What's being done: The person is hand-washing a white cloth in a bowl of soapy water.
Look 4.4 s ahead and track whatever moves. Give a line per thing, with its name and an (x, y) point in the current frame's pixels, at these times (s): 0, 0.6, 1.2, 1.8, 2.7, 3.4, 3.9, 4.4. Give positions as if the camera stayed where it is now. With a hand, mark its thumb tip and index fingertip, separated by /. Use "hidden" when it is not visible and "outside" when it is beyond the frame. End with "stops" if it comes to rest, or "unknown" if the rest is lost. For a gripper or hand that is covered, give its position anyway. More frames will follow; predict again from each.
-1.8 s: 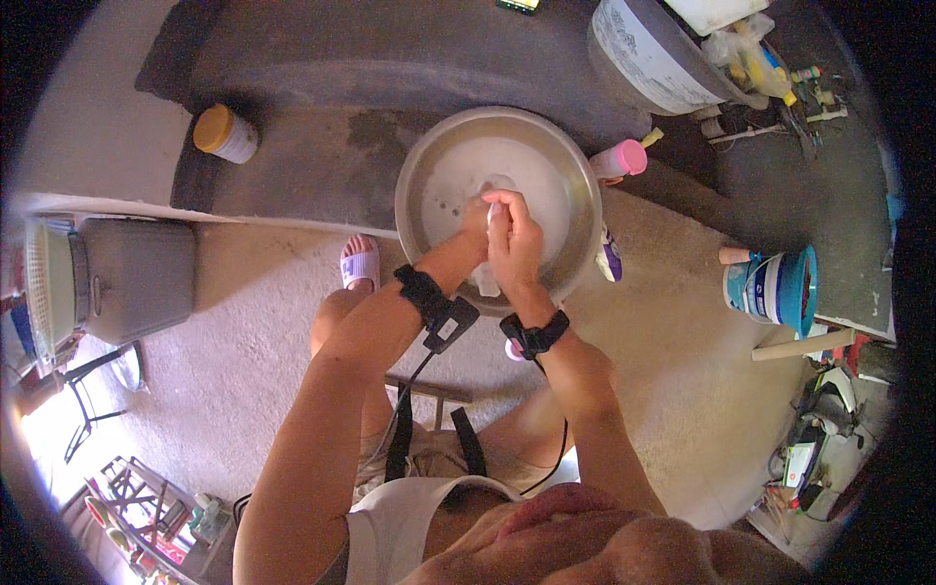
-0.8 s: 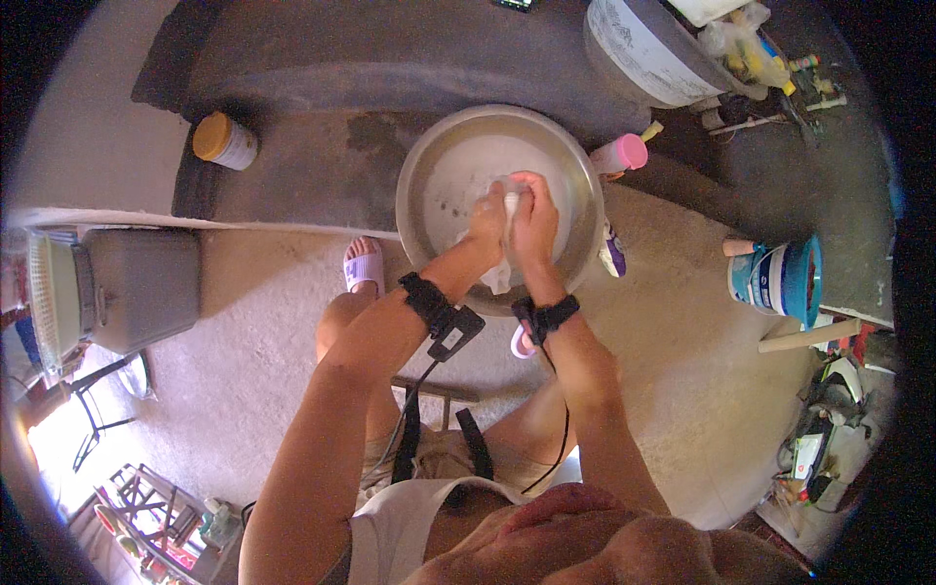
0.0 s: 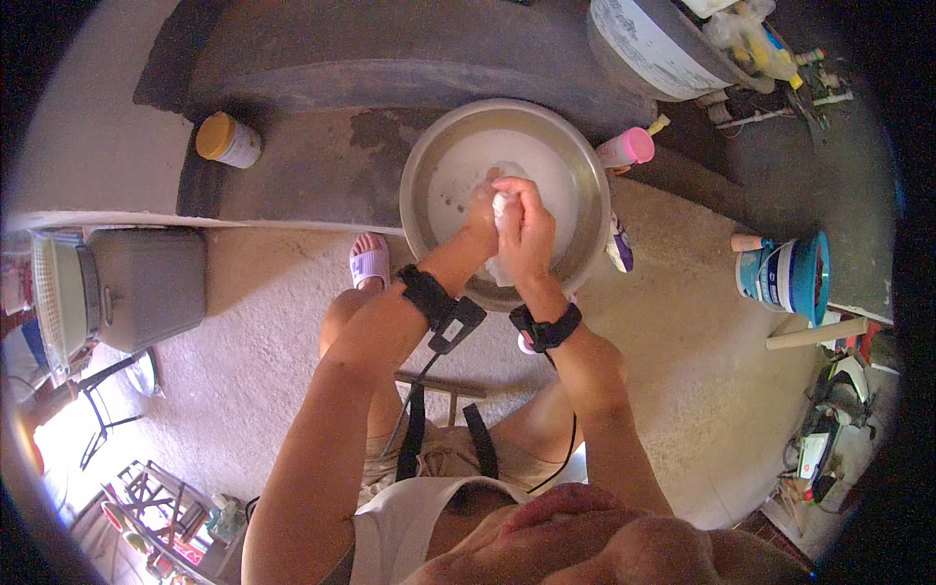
white cloth: (500, 222) (528, 219) (511, 218) (514, 218) (517, 217) (468, 208) (531, 227) (515, 216)
left hand: (501, 174)/(526, 181) (527, 164)/(538, 182) (501, 165)/(529, 181) (504, 164)/(530, 180) (506, 166)/(533, 182) (487, 172)/(506, 183) (514, 172)/(534, 190) (500, 167)/(525, 182)
right hand: (524, 190)/(515, 176) (551, 169)/(546, 157) (528, 191)/(523, 175) (535, 188)/(531, 171) (534, 191)/(529, 176) (516, 193)/(514, 176) (551, 186)/(552, 171) (533, 188)/(530, 175)

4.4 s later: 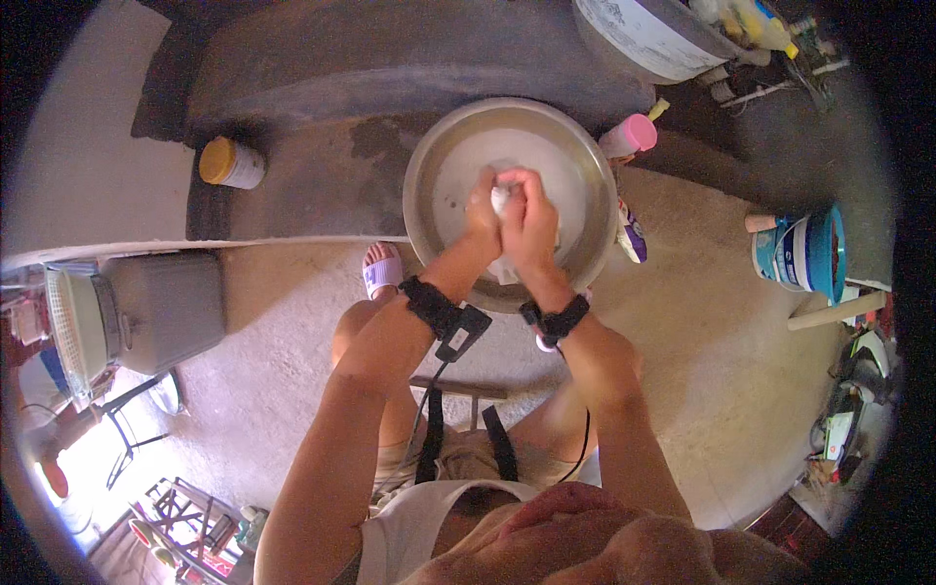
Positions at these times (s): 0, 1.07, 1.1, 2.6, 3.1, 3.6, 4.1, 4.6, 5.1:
white cloth: (502, 215) (494, 216) (491, 217) (481, 221) (513, 221) (493, 216) (518, 223) (515, 220) (501, 227)
left hand: (481, 166)/(509, 178) (483, 167)/(508, 178) (484, 167)/(510, 178) (479, 162)/(510, 173) (499, 168)/(519, 184) (478, 170)/(504, 180) (501, 171)/(522, 181) (514, 187)/(523, 188) (519, 198)/(529, 204)
right hand: (515, 184)/(511, 171) (516, 176)/(510, 159) (511, 182)/(506, 165) (506, 189)/(495, 176) (525, 181)/(519, 163) (512, 182)/(504, 166) (527, 185)/(518, 173) (535, 181)/(528, 173) (512, 193)/(504, 181)

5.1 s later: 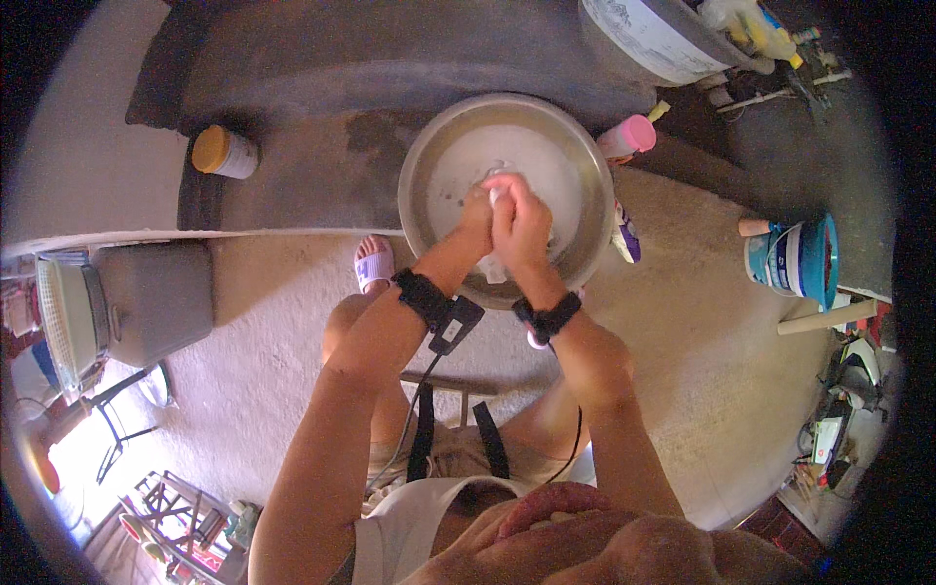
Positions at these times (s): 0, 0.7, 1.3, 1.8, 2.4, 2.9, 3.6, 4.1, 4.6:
white cloth: (493, 222) (491, 211) (490, 207) (496, 212) (492, 212) (500, 204) (489, 206) (480, 209) (490, 214)
left hand: (511, 193)/(522, 199) (495, 173)/(510, 180) (494, 171)/(501, 163) (475, 165)/(501, 168) (483, 169)/(508, 169) (455, 132)/(448, 138) (504, 201)/(494, 197) (481, 208)/(482, 198) (474, 178)/(490, 183)
right hand: (505, 189)/(497, 176) (504, 178)/(496, 168) (509, 176)/(504, 161) (510, 177)/(503, 161) (506, 180)/(502, 160) (530, 183)/(535, 177) (457, 217)/(465, 204) (489, 177)/(491, 185) (493, 161)/(495, 172)

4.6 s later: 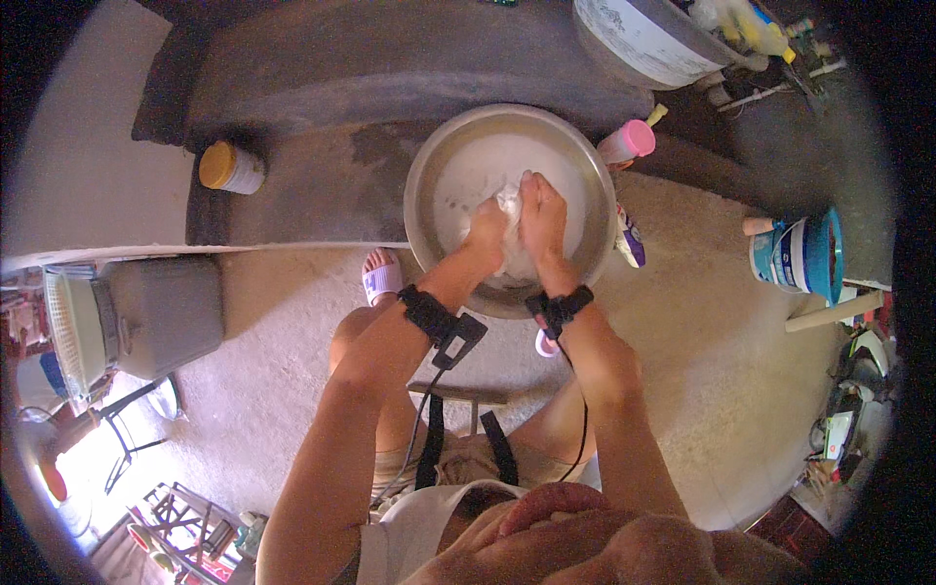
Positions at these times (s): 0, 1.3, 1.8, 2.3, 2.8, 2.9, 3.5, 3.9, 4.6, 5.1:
white cloth: (512, 227) (504, 213) (535, 229) (501, 212) (509, 208) (531, 226) (506, 205) (504, 203) (535, 206) (535, 200)
left hand: (495, 191)/(511, 196) (515, 193)/(528, 193) (525, 189)/(541, 193) (509, 187)/(525, 190) (505, 187)/(522, 185) (516, 187)/(533, 185) (517, 186)/(531, 188) (509, 178)/(527, 184) (489, 156)/(484, 140) (438, 132)/(438, 127)
right hand: (516, 175)/(517, 185) (515, 192)/(520, 201) (550, 175)/(549, 186) (518, 185)/(520, 198) (518, 186)/(522, 197) (539, 173)/(541, 189) (519, 189)/(524, 198) (523, 183)/(529, 195) (591, 205)/(593, 184) (611, 200)/(614, 172)

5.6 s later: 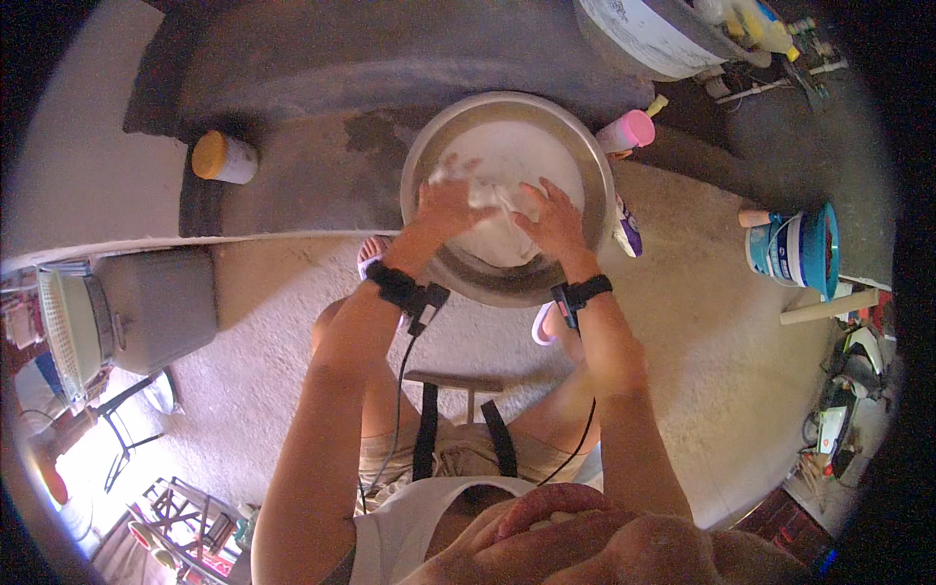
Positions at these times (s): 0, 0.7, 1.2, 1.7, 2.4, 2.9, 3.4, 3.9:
white cloth: (497, 219) (497, 205) (504, 233) (501, 218) (496, 197) (494, 193) (483, 204) (484, 224)
left hand: (491, 210)/(474, 159) (491, 242)/(488, 189) (479, 235)/(473, 215) (488, 243)/(494, 212) (467, 202)/(463, 178) (495, 228)/(497, 188) (494, 216)/(498, 199) (497, 197)/(491, 192)
right hand: (512, 217)/(521, 185) (491, 224)/(513, 196) (517, 192)/(523, 189) (492, 219)/(504, 204) (520, 184)/(529, 177) (494, 207)/(513, 183) (471, 216)/(479, 205) (521, 207)/(530, 200)

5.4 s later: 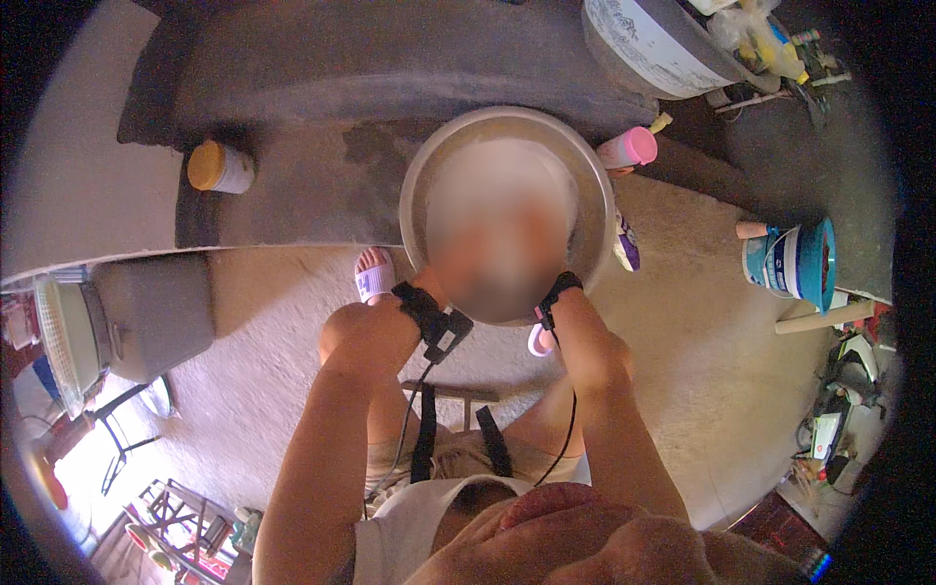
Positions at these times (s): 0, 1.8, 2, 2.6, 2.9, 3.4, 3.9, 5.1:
white cloth: (502, 252) (507, 246) (475, 252) (464, 235) (483, 238) (488, 219) (500, 219) (525, 202)
left hand: (514, 235)/(500, 207) (496, 192)/(479, 189) (468, 190)/(453, 196) (456, 184)/(475, 190) (494, 216)/(488, 204) (452, 181)/(440, 178) (481, 186)/(469, 167) (477, 162)/(480, 164)
right hand: (511, 204)/(516, 200) (528, 202)/(540, 189) (486, 209)/(509, 192) (453, 210)/(457, 199) (480, 205)/(491, 204) (511, 203)/(525, 182) (534, 207)/(539, 187) (564, 191)/(570, 157)

